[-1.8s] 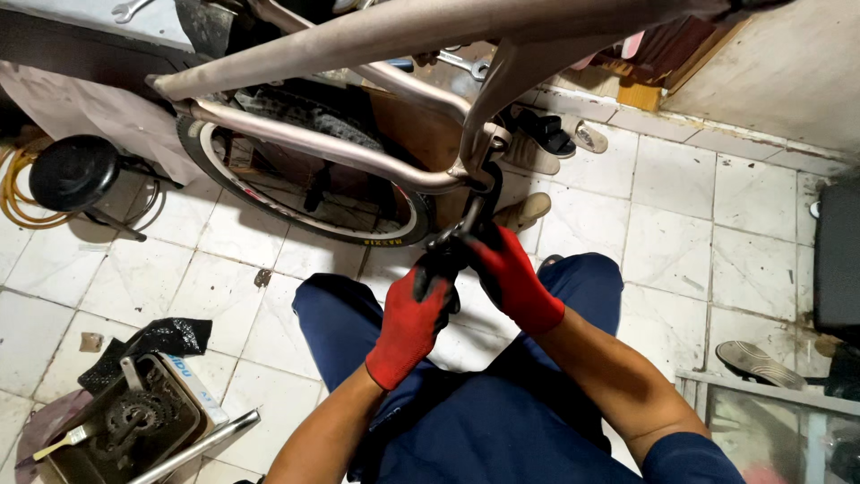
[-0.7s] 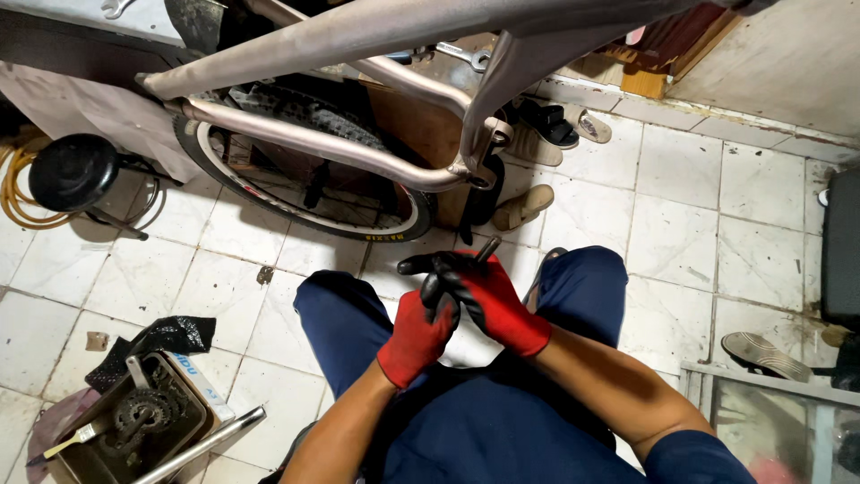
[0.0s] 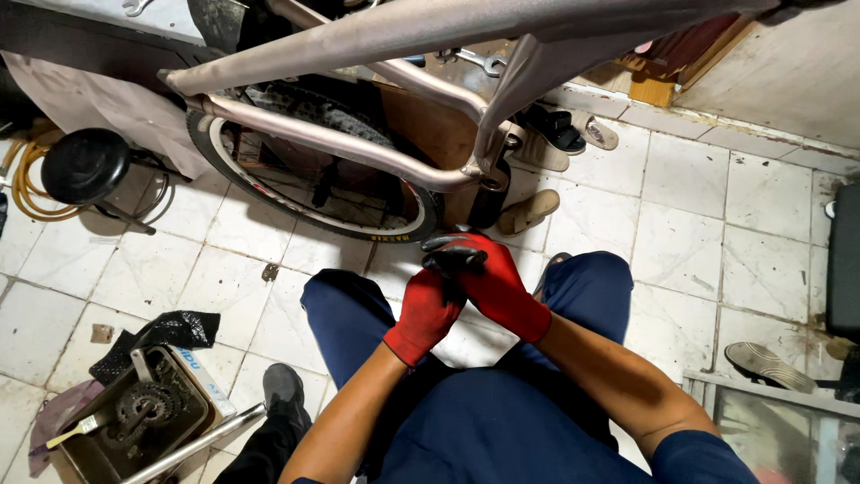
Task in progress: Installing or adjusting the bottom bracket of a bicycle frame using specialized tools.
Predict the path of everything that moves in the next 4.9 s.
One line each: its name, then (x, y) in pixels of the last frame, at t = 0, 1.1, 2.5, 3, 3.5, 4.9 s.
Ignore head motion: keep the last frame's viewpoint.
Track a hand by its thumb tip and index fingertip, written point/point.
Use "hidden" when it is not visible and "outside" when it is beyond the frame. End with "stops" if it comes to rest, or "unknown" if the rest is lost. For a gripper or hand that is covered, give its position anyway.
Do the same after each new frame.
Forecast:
silver cylindrical pivot bolt: hidden (480, 248) (370, 316) (445, 312) (396, 291) (459, 261)
left hand: (461, 284)/(452, 288) (466, 282)/(462, 293) (303, 341)/(300, 309) outside (333, 271)/(323, 246) (436, 304)/(439, 302)
right hand: (412, 252)/(425, 245) (442, 252)/(439, 252) (379, 271)/(369, 268) (431, 264)/(419, 278) (404, 247)/(387, 242) (444, 279)/(456, 298)

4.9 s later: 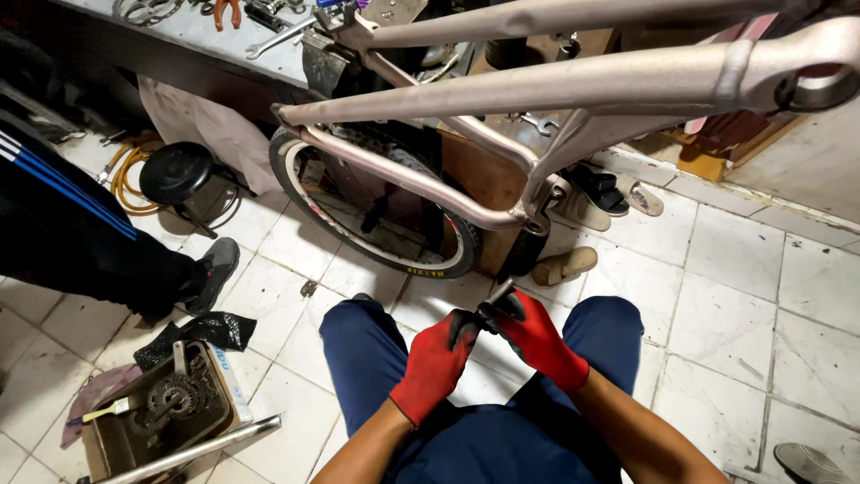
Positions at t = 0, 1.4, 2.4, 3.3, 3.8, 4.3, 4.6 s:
silver cylindrical pivot bolt: (499, 292) (511, 312) (499, 325) (502, 323) (497, 325) (492, 296) (507, 309)
left hand: (471, 330)/(473, 330) (487, 339)/(495, 339) (477, 344)/(480, 341) (481, 345)/(472, 334) (479, 343)/(475, 338) (474, 321)/(479, 304) (507, 336)/(492, 325)
right hand: (482, 306)/(491, 326) (496, 319)/(498, 319) (521, 308)/(522, 318) (521, 314)/(519, 325) (517, 311)/(523, 324) (508, 282)/(519, 293) (527, 295)/(534, 306)

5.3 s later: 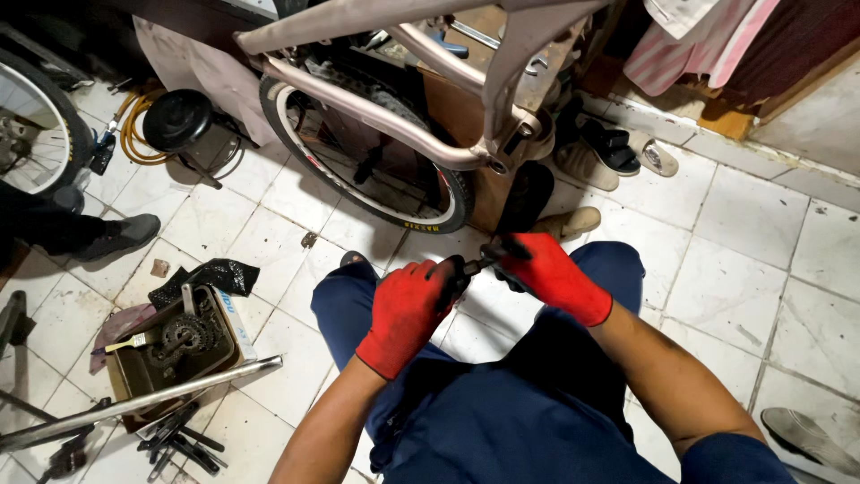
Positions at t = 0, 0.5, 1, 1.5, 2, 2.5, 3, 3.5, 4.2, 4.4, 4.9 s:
thin dark metal rod tool: hidden hidden hidden hidden (449, 277) (433, 288) (380, 285) (390, 279) (455, 226) (470, 192) (469, 192)
silver cylindrical pivot bolt: (474, 266) (480, 272) (477, 272) (474, 273) (461, 267) (444, 272) (427, 277) (410, 282) (484, 221) (485, 194) (486, 185)
left hand: (452, 292)/(449, 279) (465, 294)/(453, 293) (468, 296)/(453, 294) (464, 301)/(454, 295) (446, 300)/(436, 293) (450, 309)/(439, 310) (406, 298)/(396, 287) (421, 300)/(407, 292) (473, 252)/(460, 241) (480, 218)/(458, 217) (482, 211)/(462, 203)
right hand: (490, 260)/(497, 272) (496, 272)/(495, 265) (499, 260)/(496, 264) (492, 261)/(487, 252) (490, 232)/(476, 242) (468, 232)/(460, 232) (371, 251)/(367, 243) (424, 243)/(418, 244) (525, 207)/(521, 216) (539, 197)/(536, 197) (527, 197)/(528, 187)

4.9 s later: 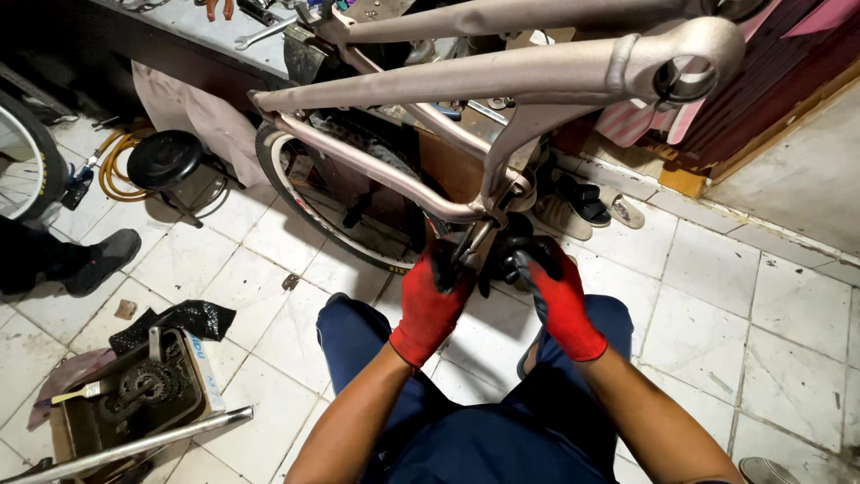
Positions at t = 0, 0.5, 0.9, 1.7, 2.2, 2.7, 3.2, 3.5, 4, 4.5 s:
thin dark metal rod tool: (462, 245) (471, 246) (491, 247) (467, 236) (471, 236) (474, 236) (447, 257) (444, 291) (485, 322) (476, 313)
silver cylindrical pivot bolt: (478, 239) (481, 239) (484, 243) (479, 239) (480, 237) (483, 239) (470, 245) (476, 289) (495, 329) hidden
left hand: (475, 263)/(455, 255) (477, 264)/(459, 243) (489, 270)/(470, 247) (478, 260)/(465, 243) (482, 251)/(467, 242) (485, 261)/(470, 245) (460, 266)/(450, 263) (459, 305)/(461, 290) (492, 330)/(495, 343) (473, 331)/(476, 315)
right hand: (516, 252)/(516, 242) (508, 232)/(509, 215) (513, 234)/(512, 218) (506, 239)/(506, 217) (502, 244)/(505, 224) (503, 236)/(507, 217) (503, 239)/(504, 217) (515, 264)/(514, 243) (505, 324)/(494, 329) (524, 284)/(513, 281)

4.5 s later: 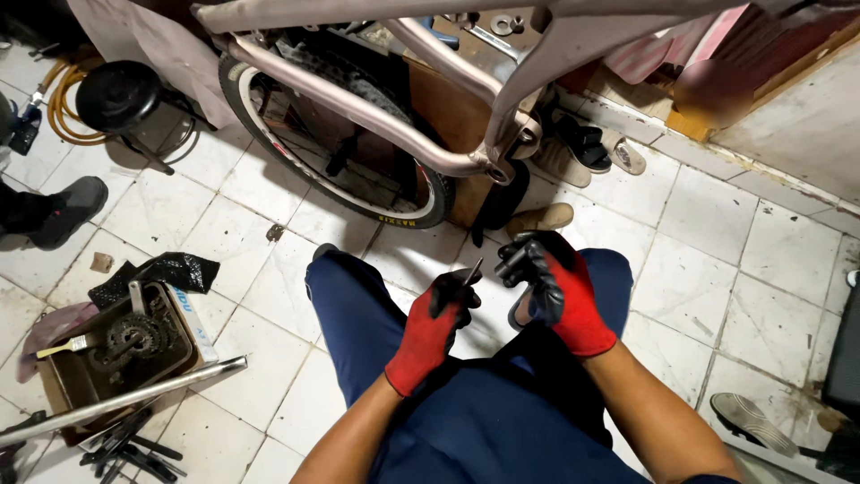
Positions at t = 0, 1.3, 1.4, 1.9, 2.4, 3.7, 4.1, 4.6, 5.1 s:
thin dark metal rod tool: (472, 274) (464, 270) (464, 269) (478, 270) (465, 274) (329, 314) (356, 305) (388, 295) (451, 246)
silver cylindrical pivot bolt: hidden (483, 279) (484, 273) (488, 274) (477, 276) (342, 318) (369, 306) (401, 292) (475, 233)
left hand: (469, 295)/(472, 275) (483, 288)/(474, 287) (479, 290)/(477, 289) (485, 281)/(501, 298) (475, 296)/(484, 292) (347, 334)/(361, 329) (345, 335)/(356, 332) (408, 307)/(409, 301) (462, 257)/(448, 256)
right hand: (526, 243)/(513, 238) (513, 257)/(506, 244) (520, 254)/(512, 241) (504, 265)/(500, 247) (498, 268)/(496, 258) (364, 293)/(356, 267) (276, 347)/(237, 285) (419, 285)/(401, 272) (502, 220)/(501, 210)

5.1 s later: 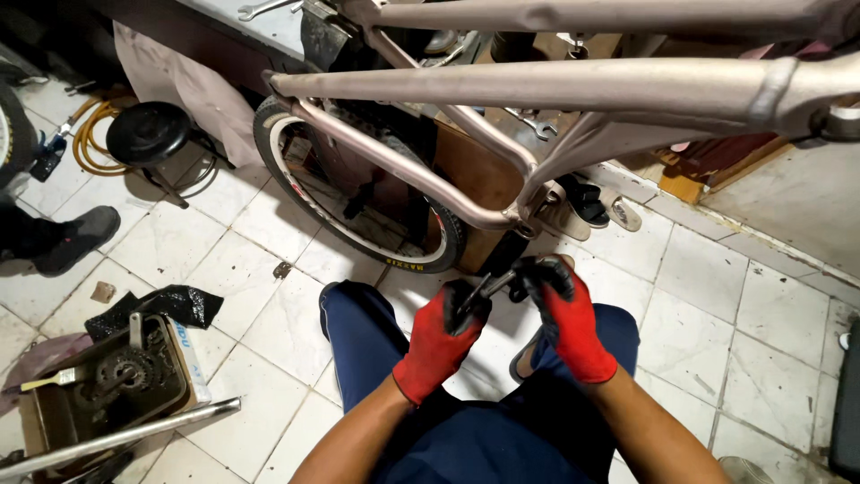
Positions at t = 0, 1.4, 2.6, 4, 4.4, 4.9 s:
thin dark metal rod tool: (474, 294) (510, 261) (490, 249) (488, 247) (497, 256) (492, 256)
silver cylindrical pivot bolt: (497, 284) (506, 248) stops
left hand: (486, 306)/(471, 304) (509, 276)/(496, 256) (509, 267)/(503, 271) (510, 266)/(501, 267) (513, 270)/(506, 278) (508, 264)/(496, 277)
right hand: (523, 273)/(522, 263) (537, 242)/(535, 226) (534, 239)/(534, 221) (540, 241)/(537, 226) (536, 234)/(533, 218) (536, 242)/(535, 222)

